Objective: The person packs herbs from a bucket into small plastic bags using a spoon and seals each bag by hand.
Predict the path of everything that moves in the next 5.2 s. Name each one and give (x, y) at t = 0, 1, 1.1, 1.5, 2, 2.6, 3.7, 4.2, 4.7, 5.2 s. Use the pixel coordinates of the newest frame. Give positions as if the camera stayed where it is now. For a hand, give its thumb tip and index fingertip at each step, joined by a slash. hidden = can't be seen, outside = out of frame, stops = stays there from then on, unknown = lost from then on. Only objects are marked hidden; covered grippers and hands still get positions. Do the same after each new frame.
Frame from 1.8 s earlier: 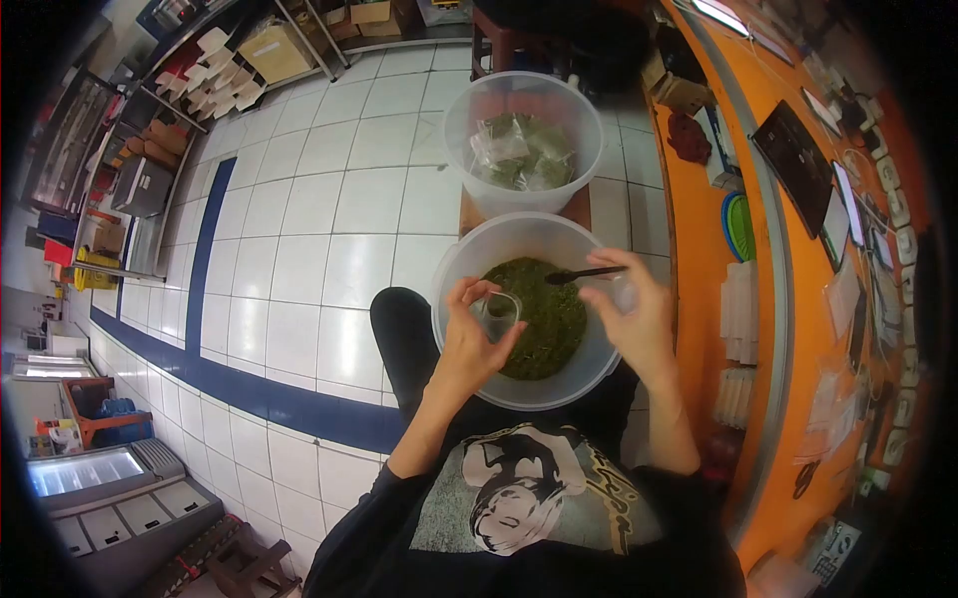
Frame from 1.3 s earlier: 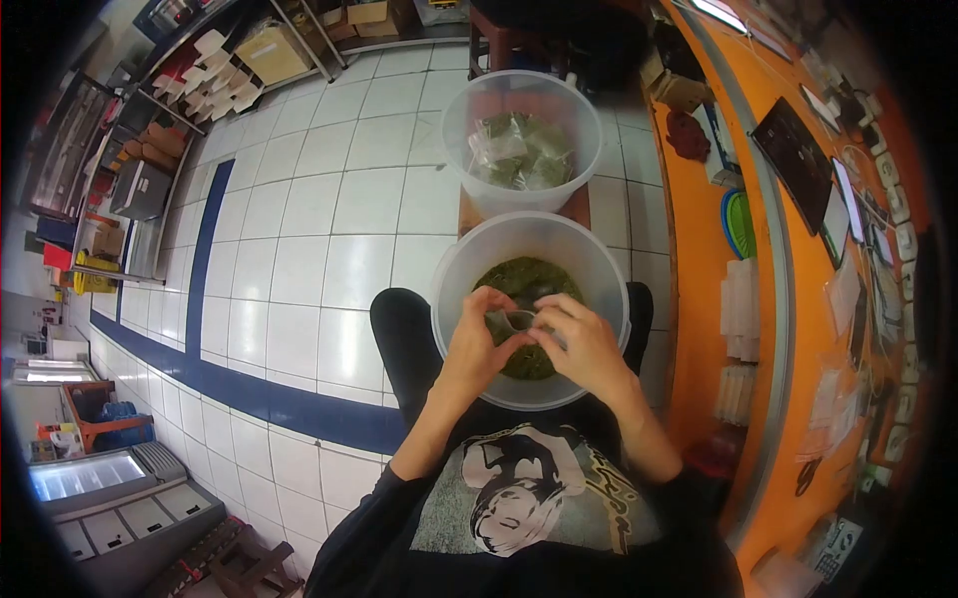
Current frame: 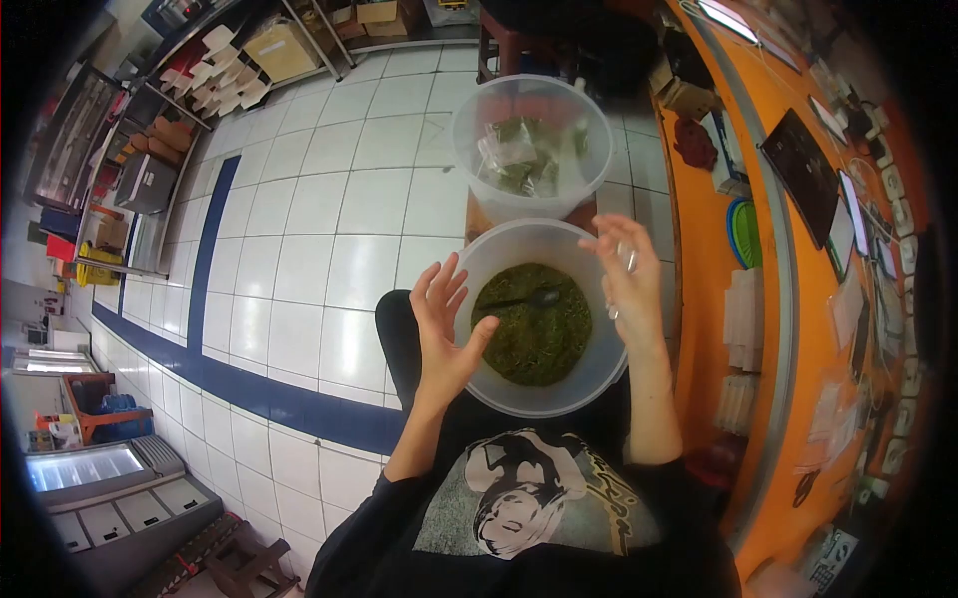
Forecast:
black spoon: (522, 302) (522, 302) (522, 302) (522, 302) (522, 302) (522, 302) (481, 288) (501, 302) (513, 302) (528, 275)
small clear zip bag: hidden hidden (525, 343) (537, 331) (493, 323) (516, 321) (384, 305) (384, 312) (430, 302) (413, 306)
bunch of empty clear zip bags: (621, 272) (543, 343) (543, 340) (599, 325) (533, 344) (541, 330) (487, 286) (505, 283) (510, 282) (544, 256)
left hand: (503, 322)/(439, 264) (526, 343)/(526, 328) (518, 335)/(517, 317) (511, 330)/(499, 316) (514, 334)/(493, 325) (519, 327)/(509, 304) (388, 307)/(376, 314) (396, 315)/(377, 319) (443, 310)/(423, 307) (425, 317)/(404, 316)
right hand: (596, 242)/(607, 219) (519, 358)/(531, 321) (528, 351)/(535, 315) (567, 313)/(575, 303) (500, 353)/(516, 337) (538, 324)/(536, 315) (490, 292)/(487, 284) (503, 299)/(505, 298) (509, 291)/(511, 289) (526, 272)/(529, 273)

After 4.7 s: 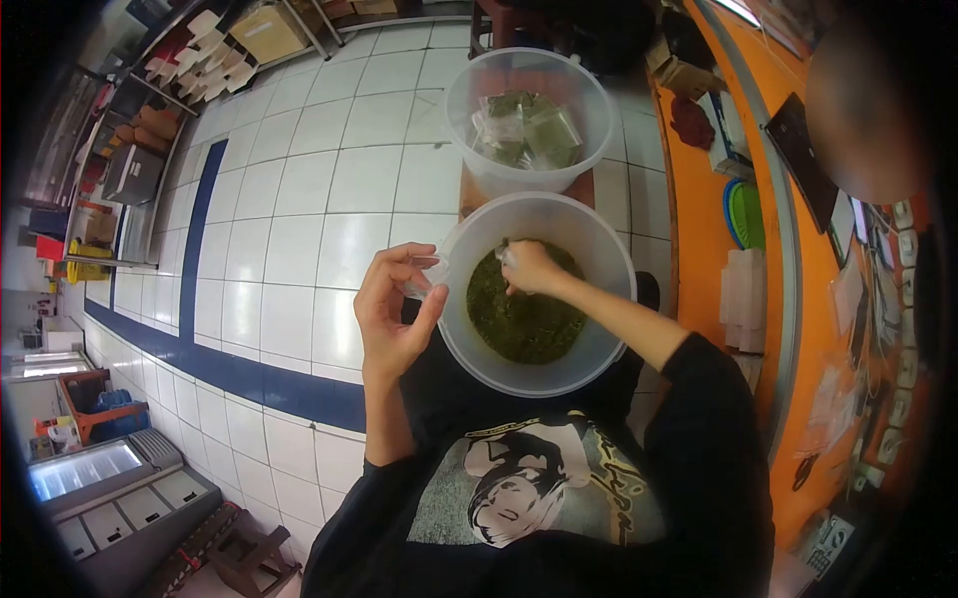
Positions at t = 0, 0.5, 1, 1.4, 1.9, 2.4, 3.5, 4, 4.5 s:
black spoon: (510, 278) (526, 249) (604, 227) (611, 260) (572, 263) (533, 266) stops
small clear zip bag: (427, 278) (412, 284) (512, 298) (504, 285) (521, 303) (531, 301) (551, 139) stops
small clear zip bag: hidden hidden hidden hidden hidden hidden (541, 289) (531, 287) (504, 289)
bunch of empty clear zip bags: (507, 257) (543, 231) (642, 227) (631, 286) (569, 316) (588, 309) (549, 305) (560, 308) (555, 313)
left hand: (441, 287)/(420, 284) (422, 294)/(400, 294) (536, 311)/(517, 261) (532, 295)/(504, 246) (535, 308)/(516, 264) (524, 297)/(494, 276) (519, 297)/(508, 270) (526, 308)/(519, 300) (523, 310)/(511, 301)
right hand: (506, 266)/(508, 264) (524, 247)/(528, 248) (613, 214)/(612, 215) (607, 279)/(603, 249) (561, 311)/(552, 295) (568, 304)/(569, 287) (532, 315)/(524, 272) (529, 323)/(539, 304) (523, 313)/(531, 302)

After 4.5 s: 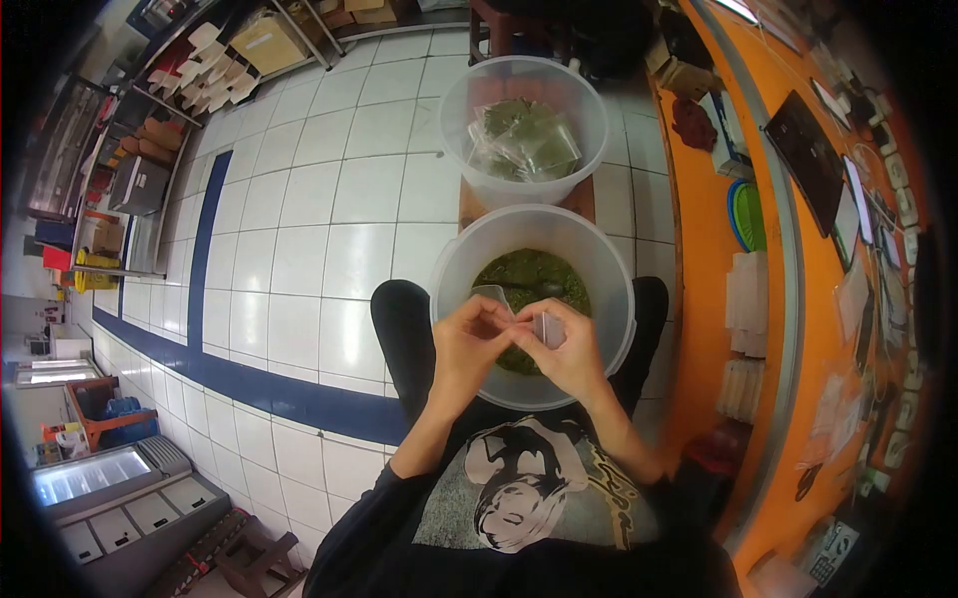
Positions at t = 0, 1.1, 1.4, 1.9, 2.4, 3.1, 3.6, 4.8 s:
black spoon: (525, 287) hidden hidden hidden hidden (510, 298) (541, 245) (511, 279)
small clear zip bag: (497, 305) (513, 307) (481, 300) (394, 297) (435, 311) (446, 314) (437, 310) (519, 305)
bunch of empty clear zip bags: (548, 329) (549, 297) (535, 269) (531, 284) (529, 292) (512, 284) (580, 241) (591, 311)
left hand: (517, 325)/(505, 316) (534, 327)/(528, 270) (508, 314)/(496, 255) (408, 306)/(400, 305) (430, 304)/(428, 306) (436, 310)/(428, 302) (458, 318)/(436, 299) (498, 309)/(473, 279)
right hand: (516, 329)/(524, 318) (531, 314)/(534, 302) (505, 288)/(510, 269) (508, 284)/(507, 279) (539, 310)/(545, 304) (506, 297)/(513, 297) (555, 222)/(555, 230) (554, 306)/(552, 293)

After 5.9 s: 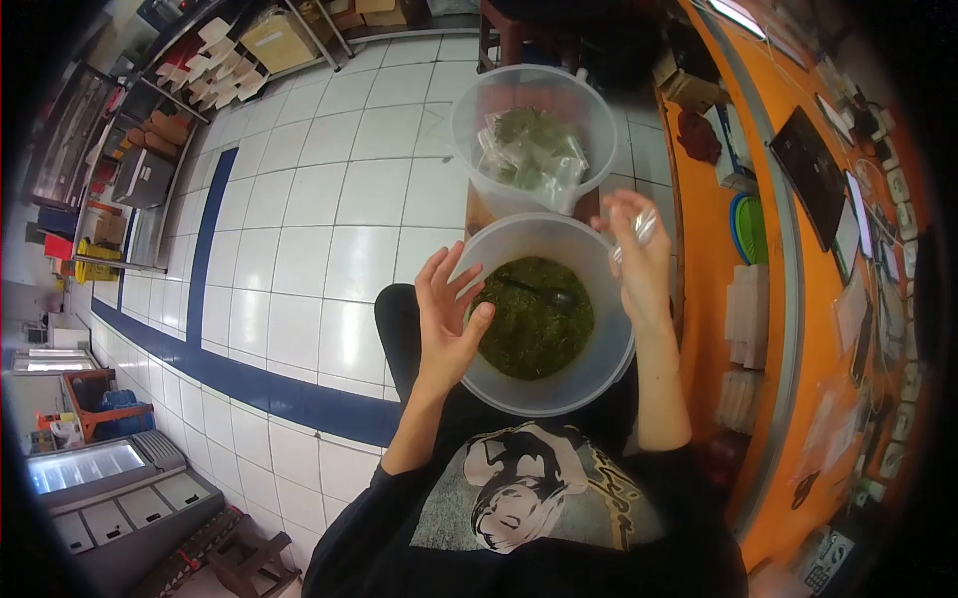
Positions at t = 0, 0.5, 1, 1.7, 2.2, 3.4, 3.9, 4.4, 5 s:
black spoon: (536, 292) (536, 292) (536, 292) (536, 292) hidden (481, 275) (519, 262) (592, 270) (600, 282)
small clear zip bag: hidden (541, 325) (506, 307) (547, 306) (532, 302) (371, 317) (386, 309) (458, 308) (506, 307)
bunch of empty clear zip bags: (639, 233) (548, 327) (613, 325) (579, 333) hidden hidden hidden hidden (633, 309)
left hand: (491, 306)/(440, 247) (526, 334)/(523, 316) (499, 310)/(496, 301) (539, 333)/(529, 323) (531, 326)/(525, 288) (355, 302)/(349, 282) (382, 304)/(364, 284) (481, 320)/(460, 284) (531, 325)/(504, 268)
right hand: (613, 208)/(619, 192) (520, 340)/(540, 297) (590, 302)/(605, 295) (554, 326)/(558, 321) (545, 323)/(545, 318) (480, 276)/(484, 268) (521, 259)/(523, 262) (602, 256)/(601, 259) (606, 295)/(607, 267)

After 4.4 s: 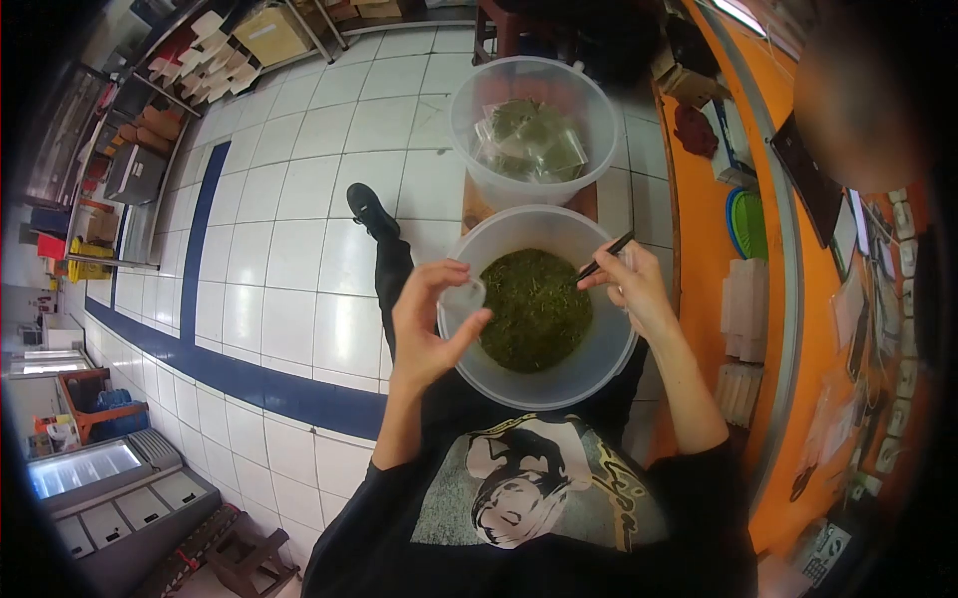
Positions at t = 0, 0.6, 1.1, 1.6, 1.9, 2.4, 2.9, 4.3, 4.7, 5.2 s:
black spoon: (596, 263) (603, 276) (525, 311) stops
small clear zip bag: (461, 302) (509, 300) (523, 311) (542, 311) (542, 315) hidden hidden hidden hidden hidden
bunch of empty clear zip bags: hidden (638, 302) (565, 330) (589, 319) (575, 313) (744, 284) hidden hidden hidden hidden
left hand: (485, 314)/(463, 277) (533, 318)/(507, 260) (525, 316)/(513, 270) (528, 305)/(497, 278) (532, 317)/(507, 285) (625, 387)/(634, 363) (656, 460)/(660, 418) (526, 321)/(523, 313) (535, 340)/(526, 317) (540, 348)/(538, 334)
right hand: (604, 249)/(604, 252) (611, 288)/(612, 260) (554, 325)/(550, 311) (561, 312)/(565, 290) (558, 306)/(555, 293) (714, 197)/(735, 156) (741, 442)/(802, 404) (579, 337)/(592, 301) (538, 346)/(568, 331) (552, 354)/(570, 338)

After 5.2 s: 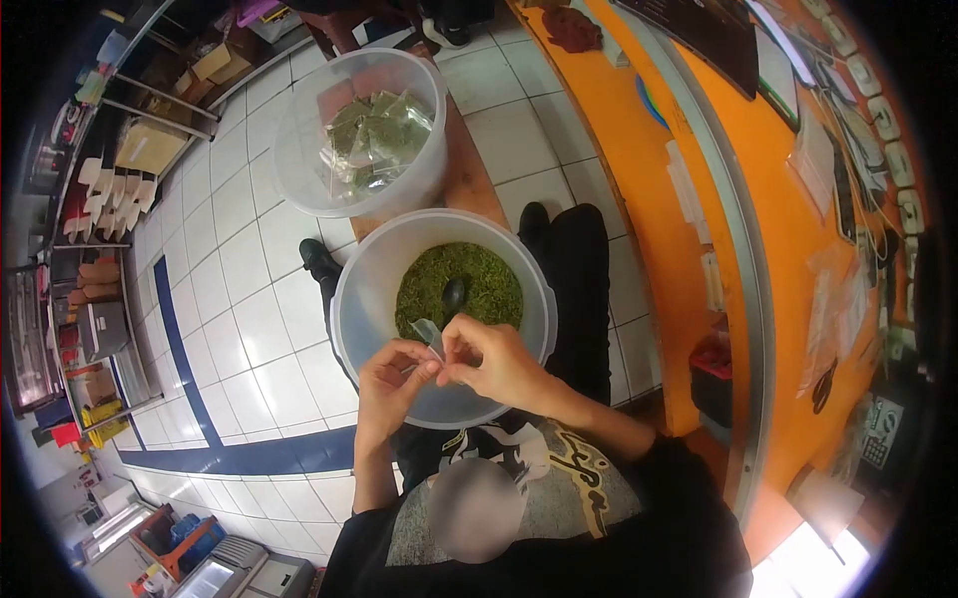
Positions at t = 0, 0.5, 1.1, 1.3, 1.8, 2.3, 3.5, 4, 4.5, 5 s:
black spoon: (452, 302) (452, 302) (452, 302) (452, 302) (446, 310) (439, 318) (452, 296) (410, 316) stops
small clear zip bag: (430, 338) (414, 339) (421, 353) (322, 343) (234, 416) (233, 417) (379, 349) (402, 343) (434, 331) (434, 334)
left hand: (437, 367)/(429, 354) (429, 355)/(415, 334) (437, 373)/(418, 325) (341, 352)/(303, 323) (208, 434)/(213, 427) (210, 430)/(217, 430) (418, 344)/(341, 320) (443, 343)/(384, 318) (413, 333)/(387, 315) (437, 338)/(394, 317)
right hand: (446, 372)/(454, 351) (445, 356)/(432, 343) (434, 356)/(426, 345) (394, 291)/(388, 285) (450, 316)/(439, 318) (427, 324)/(433, 317) (435, 319)/(413, 294) (435, 349)/(407, 334) (463, 322)/(451, 309) (443, 335)/(437, 321)

